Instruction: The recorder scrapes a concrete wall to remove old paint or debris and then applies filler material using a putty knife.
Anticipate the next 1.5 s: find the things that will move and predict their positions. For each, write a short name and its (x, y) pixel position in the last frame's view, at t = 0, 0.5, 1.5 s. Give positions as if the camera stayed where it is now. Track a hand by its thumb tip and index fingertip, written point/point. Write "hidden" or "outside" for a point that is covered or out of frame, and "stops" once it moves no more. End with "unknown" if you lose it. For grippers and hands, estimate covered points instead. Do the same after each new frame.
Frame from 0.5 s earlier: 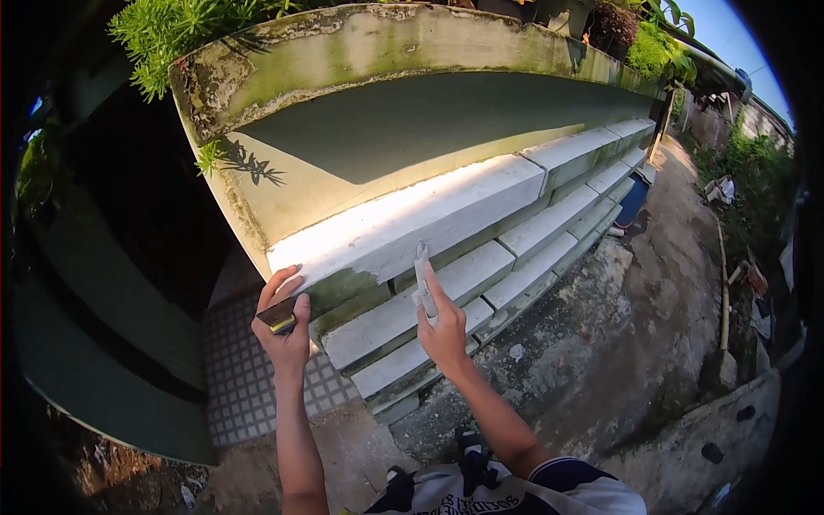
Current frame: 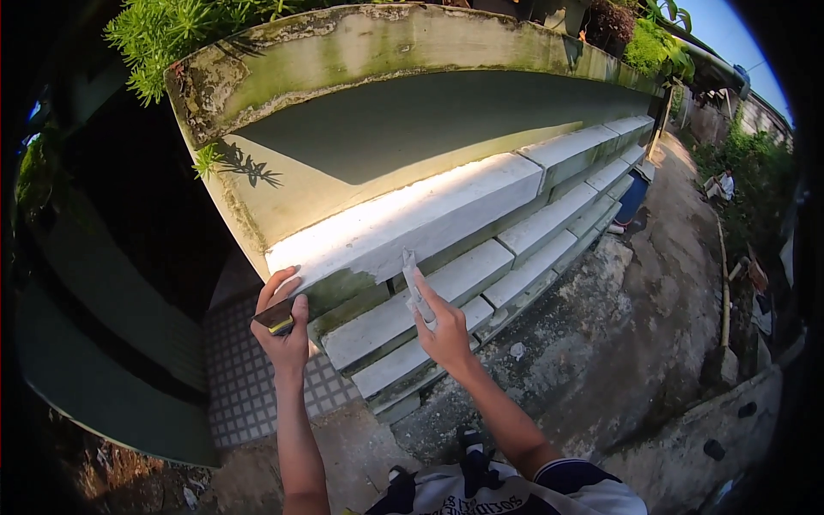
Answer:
gray filler-covered putty knife: (416, 286) (422, 284) (515, 230)
left hand: (301, 301)/(297, 282) (300, 300)/(292, 281) (293, 303)/(280, 284)
right hand: (423, 305)/(428, 265) (425, 306)/(428, 266) (502, 245)/(527, 224)

